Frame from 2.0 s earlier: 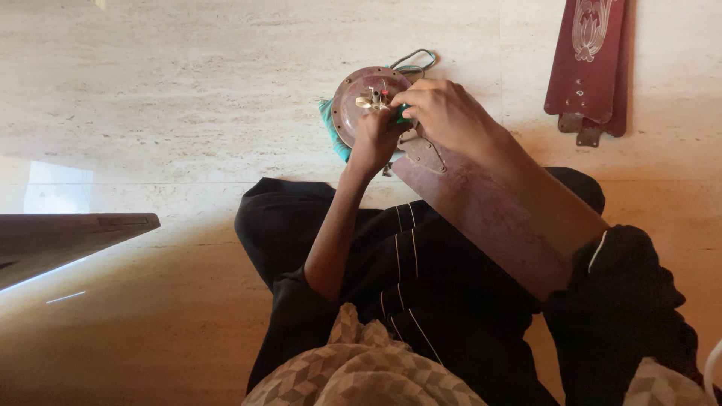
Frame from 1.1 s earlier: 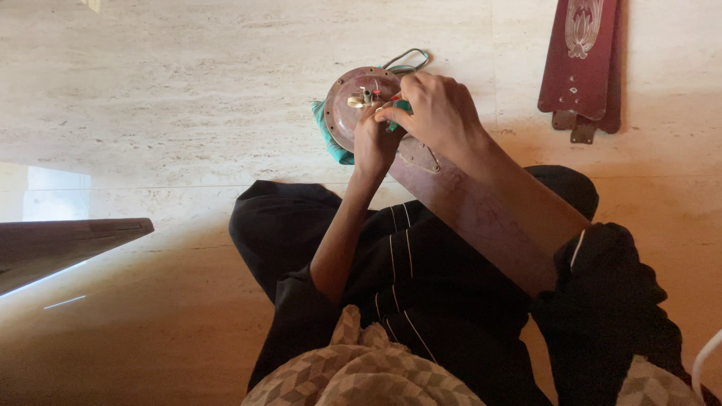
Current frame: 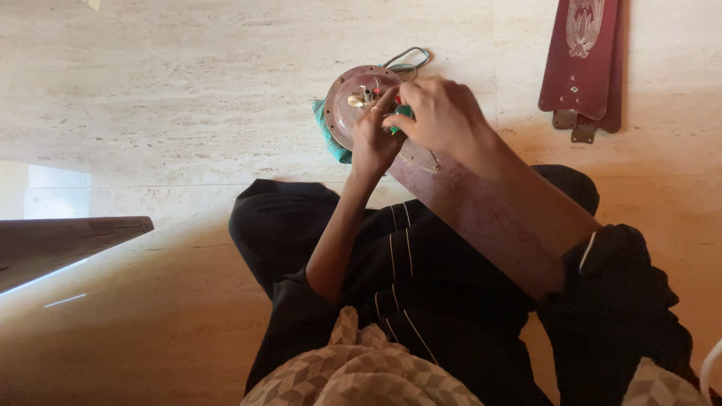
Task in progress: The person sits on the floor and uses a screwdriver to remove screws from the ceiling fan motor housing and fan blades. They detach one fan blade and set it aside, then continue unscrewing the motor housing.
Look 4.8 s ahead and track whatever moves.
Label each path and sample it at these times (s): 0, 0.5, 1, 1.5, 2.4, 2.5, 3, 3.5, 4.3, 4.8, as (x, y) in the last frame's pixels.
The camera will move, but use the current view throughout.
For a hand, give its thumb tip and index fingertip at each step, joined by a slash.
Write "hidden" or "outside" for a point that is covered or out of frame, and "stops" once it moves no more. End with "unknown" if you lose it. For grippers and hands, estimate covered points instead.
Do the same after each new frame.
plain maroon fan blade: (483, 220) (483, 220) (483, 220) (483, 220) (483, 220) (483, 220) (483, 220) (483, 220) (483, 220) (547, 210)
left hand: (406, 125)/(395, 84) (406, 121)/(393, 69) (401, 124)/(402, 107) (410, 122)/(395, 94) (410, 125)/(404, 93) (406, 123)/(402, 112) (403, 126)/(395, 92) (414, 126)/(410, 84) (389, 176)/(380, 141) (439, 173)/(443, 151)
right hand: (390, 121)/(411, 102) (397, 109)/(399, 99) (390, 113)/(392, 94) (406, 102)/(402, 90) (398, 110)/(395, 101) (395, 107)/(385, 102) (392, 127)/(384, 114) (394, 117)/(398, 100) (403, 123)/(393, 118) (415, 120)/(401, 112)

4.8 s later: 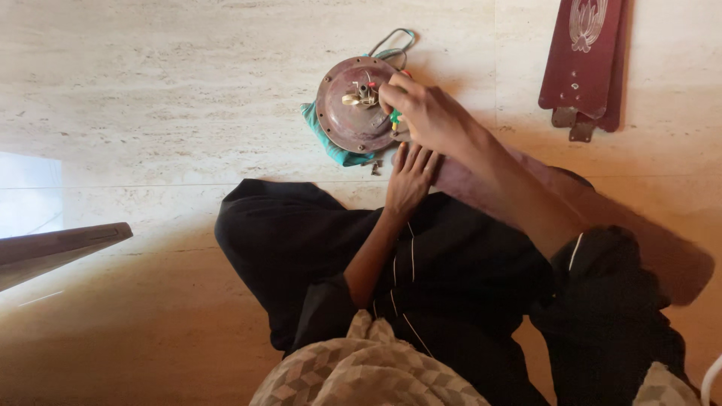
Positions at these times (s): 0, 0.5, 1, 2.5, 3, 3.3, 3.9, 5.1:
green-handled screwdriver: (396, 117) (404, 116) (408, 106) (410, 99) (409, 98) (399, 88) (419, 92) (410, 111)
plain maroon fan blade: (547, 209) (526, 145) (526, 157) (504, 161) stops
left hand: (430, 171)/(434, 148) (446, 154)/(444, 133) (443, 153)/(444, 129) (421, 103)/(417, 83) (421, 101)/(413, 69) (401, 89)/(399, 49) (423, 104)/(418, 47) (428, 114)/(415, 55)
right hand: (409, 117)/(395, 109) (409, 99)/(398, 109) (418, 96)/(404, 95) (406, 89)/(437, 86) (404, 88)/(418, 78) (409, 91)/(398, 72) (416, 89)/(432, 84) (444, 111)/(434, 114)

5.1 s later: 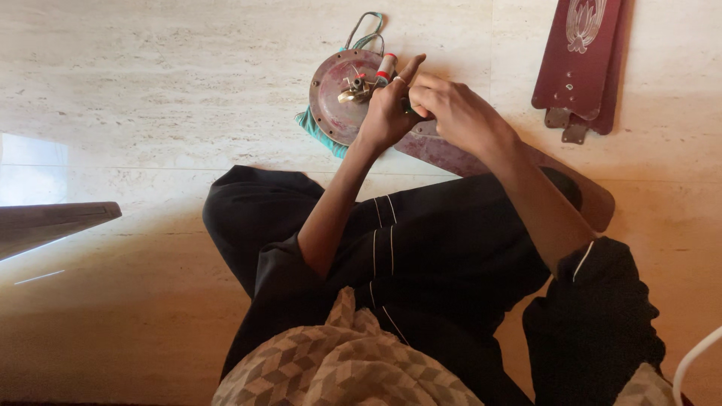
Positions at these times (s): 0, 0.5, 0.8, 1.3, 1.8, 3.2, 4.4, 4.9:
green-handled screwdriver: (411, 109) (410, 109) (416, 112) (431, 122) (434, 126) (411, 92) hidden hidden
left hand: (429, 113)/(419, 53) (431, 118)/(419, 55) (428, 121)/(425, 62) (398, 127)/(402, 95) (423, 141)/(431, 115) (404, 106)/(407, 99) (405, 107)/(405, 97) (406, 111)/(404, 104)
right hand: (445, 111)/(434, 114) (441, 115)/(437, 119) (448, 109)/(440, 123) (466, 127)/(461, 138) (461, 141)/(465, 146) (404, 95)/(417, 82) (411, 100)/(413, 93) (411, 98)/(418, 92)

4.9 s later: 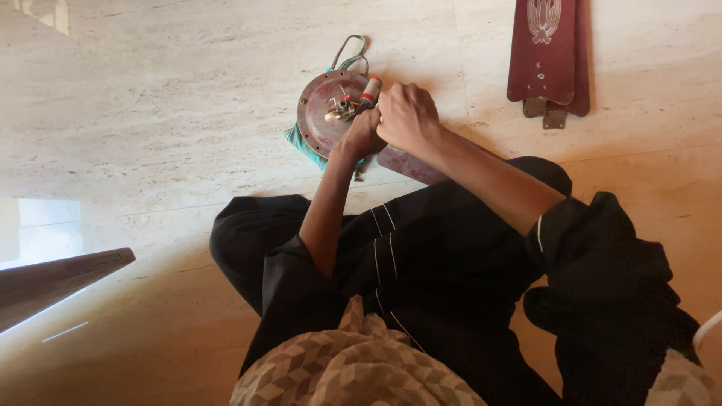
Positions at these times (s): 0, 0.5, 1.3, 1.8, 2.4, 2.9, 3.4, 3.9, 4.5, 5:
green-handled screwdriver: hidden hidden (409, 130) (462, 92) (448, 95) (448, 78) (443, 76) (440, 73) (444, 72) (446, 73)
round maroon fan motor housing: (342, 115) (343, 115) (340, 115) (340, 115) (340, 106) (340, 104) (334, 101) (334, 110) (335, 102) (337, 101)
plain maroon fan blade: (468, 169) (468, 169) (468, 169) (468, 169) (486, 147) (499, 125) (502, 127) (499, 125) (498, 130) (495, 139)
left hand: (388, 128)/(385, 122) (390, 130)/(392, 120) (358, 185)/(356, 182) (362, 164)/(360, 155) (374, 140)/(377, 122) (374, 135)/(377, 121) (346, 123)/(363, 100) (282, 99)/(286, 95) (281, 88)/(287, 86) (277, 91)/(288, 88)
right hand: (388, 116)/(394, 110) (383, 110)/(389, 103) (413, 132)/(418, 128) (461, 114)/(453, 110) (438, 123)/(448, 123) (442, 109)/(453, 107) (435, 103)/(447, 100) (436, 97)/(448, 96) (435, 98)/(449, 97) (439, 99)/(452, 101)

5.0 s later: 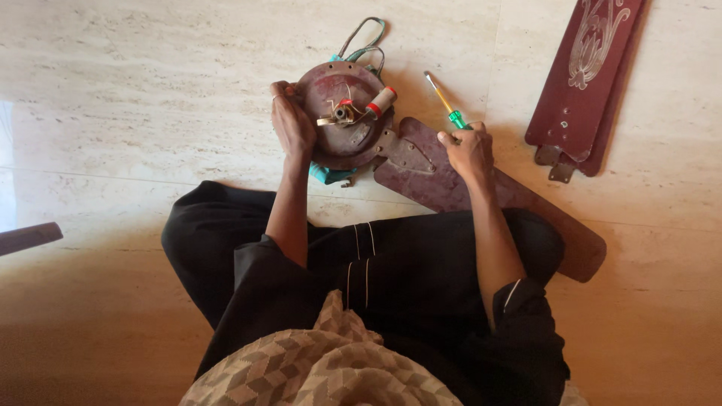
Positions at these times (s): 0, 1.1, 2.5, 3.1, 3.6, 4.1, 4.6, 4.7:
green-handled screwdriver: (452, 113) (459, 110) (455, 111) (451, 110) (451, 108) (451, 127) (434, 133) (435, 134)
left hand: (281, 90)/(293, 89) (323, 118)/(330, 110) (373, 124)/(379, 126) (375, 135)/(381, 126) (379, 144)/(385, 127) (381, 138)/(390, 127) (382, 130)/(386, 92) (381, 131)/(386, 92)
right hand: (440, 136)/(451, 140) (449, 131)/(453, 129) (447, 134)/(448, 130) (445, 132)/(446, 127) (455, 120)/(464, 112) (473, 122)/(491, 106) (429, 137)/(448, 115) (431, 134)/(450, 117)

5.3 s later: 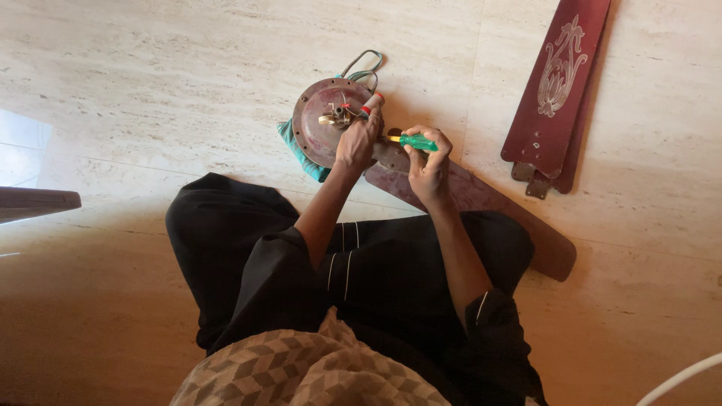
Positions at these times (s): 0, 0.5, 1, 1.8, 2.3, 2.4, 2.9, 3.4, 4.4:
green-handled screwdriver: (407, 140) (395, 138) (394, 131) (396, 130) (393, 124) (392, 122) (391, 122) (392, 122) (397, 127)
left hand: (372, 152)/(374, 105) (373, 146)/(377, 120) (373, 145)/(380, 134) (374, 142)/(380, 136) (376, 159)/(379, 144) (374, 159)/(375, 144) stops
right hand: (407, 143)/(427, 131) (392, 141)/(403, 126) (392, 135)/(397, 111) (394, 135)/(398, 109) (388, 129)/(389, 104) (384, 129)/(389, 101) (374, 134)/(389, 97) (369, 135)/(393, 100) (383, 134)/(390, 112)

